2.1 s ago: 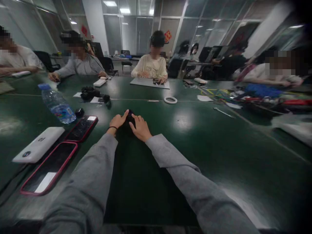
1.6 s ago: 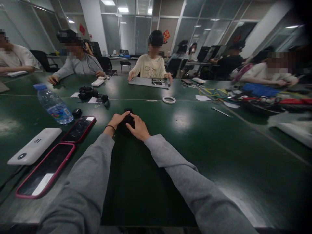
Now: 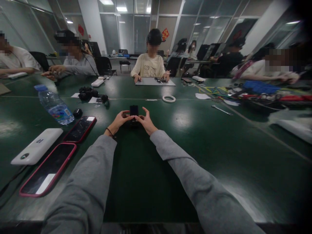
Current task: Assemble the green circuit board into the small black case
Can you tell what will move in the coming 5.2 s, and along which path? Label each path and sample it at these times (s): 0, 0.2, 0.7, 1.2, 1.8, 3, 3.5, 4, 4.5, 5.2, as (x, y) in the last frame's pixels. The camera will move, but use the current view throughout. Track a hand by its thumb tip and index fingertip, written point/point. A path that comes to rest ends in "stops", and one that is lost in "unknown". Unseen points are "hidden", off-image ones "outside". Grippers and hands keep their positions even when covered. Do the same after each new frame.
small black case: (134, 114) (133, 114) (136, 112) (127, 115) (130, 115) (126, 116) (132, 103) (142, 114) (146, 114) (146, 114)
green circuit board with small screen: hidden hidden hidden hidden (131, 117) hidden (124, 116) (123, 116) (130, 115) (134, 114)
left hand: (133, 117)/(130, 111) (132, 116)/(129, 111) (133, 114)/(131, 111) (124, 105)/(135, 111) (130, 109)/(135, 109) (116, 110)/(131, 109) stops
right hand: (135, 116)/(143, 108) (133, 117)/(143, 107) (135, 118)/(146, 105) (127, 125)/(124, 112) (131, 119)/(133, 113) (127, 124)/(129, 112) (133, 112)/(139, 99) (143, 118)/(145, 110) (129, 123)/(132, 112) (140, 112)/(138, 114)

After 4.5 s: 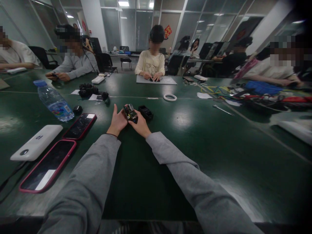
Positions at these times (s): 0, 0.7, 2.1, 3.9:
green circuit board with small screen: (130, 113) (135, 112) (135, 111) (288, 172)
right hand: (129, 121)/(132, 110) (140, 110)/(139, 112) (132, 116)/(133, 110) (213, 119)/(207, 107)

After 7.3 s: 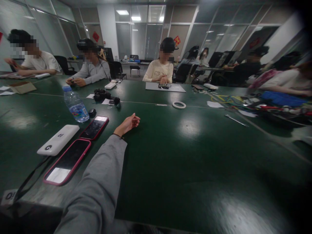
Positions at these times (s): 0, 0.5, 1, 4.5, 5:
left hand: (135, 113)/(139, 119) (135, 113)/(138, 119) (137, 114)/(140, 119) (142, 121)/(146, 120) (141, 121)/(145, 119)

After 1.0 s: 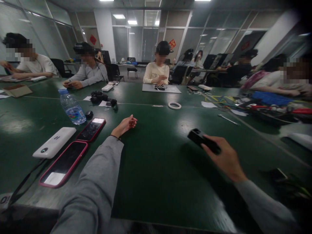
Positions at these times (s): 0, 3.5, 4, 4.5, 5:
small black case: (204, 141) hidden hidden (246, 147) (134, 121)
left hand: (133, 115)/(135, 120) (137, 122)/(141, 121) (137, 122)/(141, 120) (137, 122)/(141, 120) (131, 115)/(133, 114)

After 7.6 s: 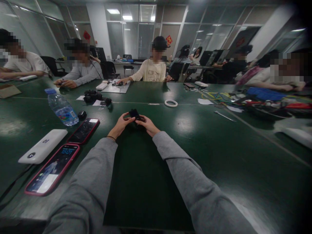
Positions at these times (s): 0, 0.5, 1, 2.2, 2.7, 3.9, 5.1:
small black case: (134, 116) (134, 116) (139, 115) (138, 116) (137, 116) (141, 114) (125, 117)
left hand: (134, 118)/(130, 113) (133, 117)/(131, 113) (136, 122)/(134, 114) (135, 119)/(134, 113) (136, 120)/(134, 114) (134, 114)/(134, 112) (118, 110)/(132, 111)
right hand: (136, 121)/(137, 115) (136, 122)/(138, 116) (140, 119)/(141, 115) (139, 120)/(140, 116) (138, 121)/(139, 116) (139, 118)/(144, 113) (127, 124)/(131, 109)

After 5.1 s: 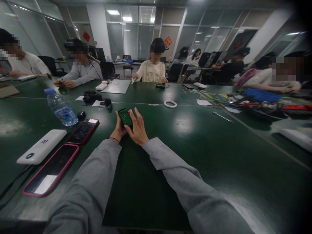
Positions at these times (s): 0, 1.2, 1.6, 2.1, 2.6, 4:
small black case: (125, 117) (130, 118) (127, 119) (144, 106) (143, 117) (147, 119)
right hand: (126, 124)/(131, 110) (135, 123)/(135, 114) (127, 125)/(130, 115) (147, 110)/(148, 101) (139, 114)/(137, 113) (128, 122)/(132, 116)

